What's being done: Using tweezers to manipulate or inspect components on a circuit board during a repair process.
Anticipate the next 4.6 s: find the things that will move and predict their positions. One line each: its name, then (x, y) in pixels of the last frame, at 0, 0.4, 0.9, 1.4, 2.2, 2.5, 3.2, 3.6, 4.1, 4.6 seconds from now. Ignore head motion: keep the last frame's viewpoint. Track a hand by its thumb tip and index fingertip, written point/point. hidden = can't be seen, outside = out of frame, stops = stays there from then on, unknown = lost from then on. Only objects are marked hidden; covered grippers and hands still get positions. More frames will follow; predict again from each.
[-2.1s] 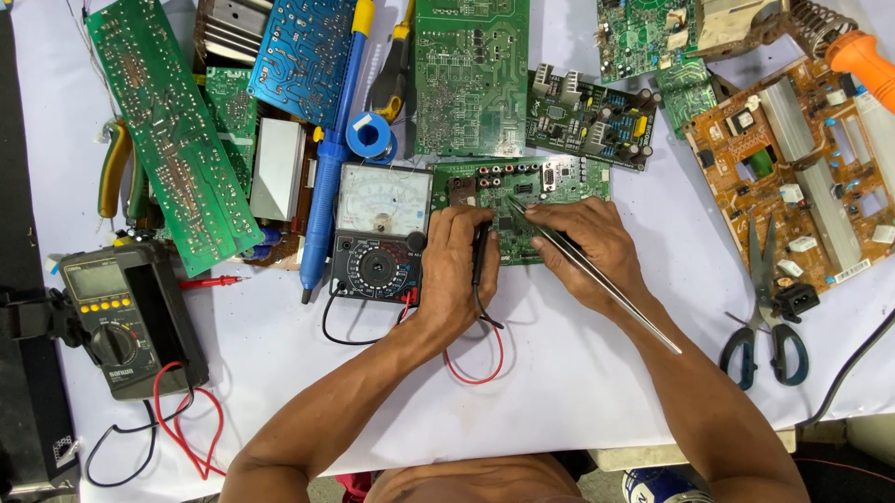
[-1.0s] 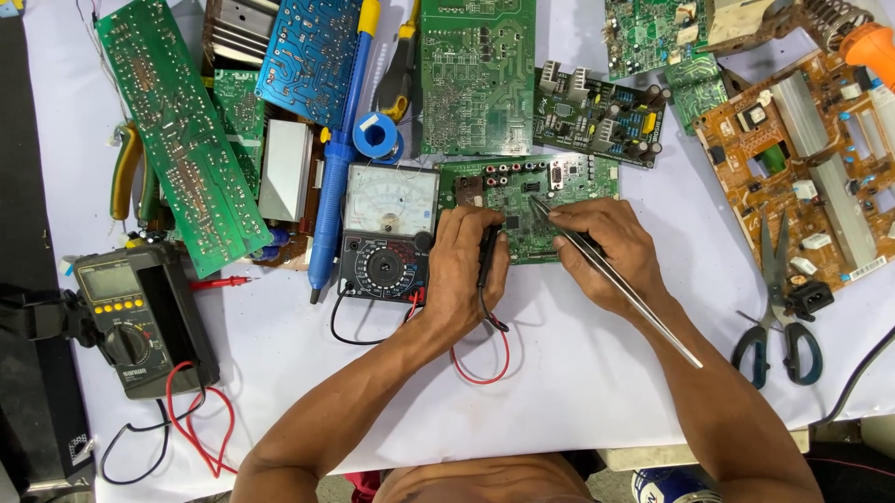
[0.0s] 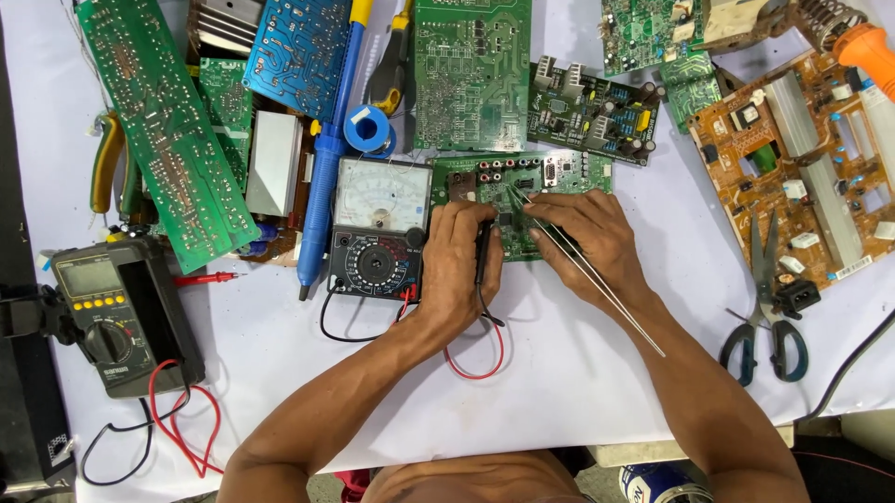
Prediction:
long metal tweezers: (586, 271) (598, 275) (593, 271) (593, 277) (601, 284) (617, 292) (609, 287) (603, 289) (599, 282) (604, 280)
right hand: (529, 226)/(525, 212) (529, 233)/(525, 219) (535, 228)/(530, 213) (527, 240)/(525, 225) (544, 237)/(542, 230) (550, 246)/(550, 242) (552, 236)/(551, 230) (548, 237)/(546, 224) stops

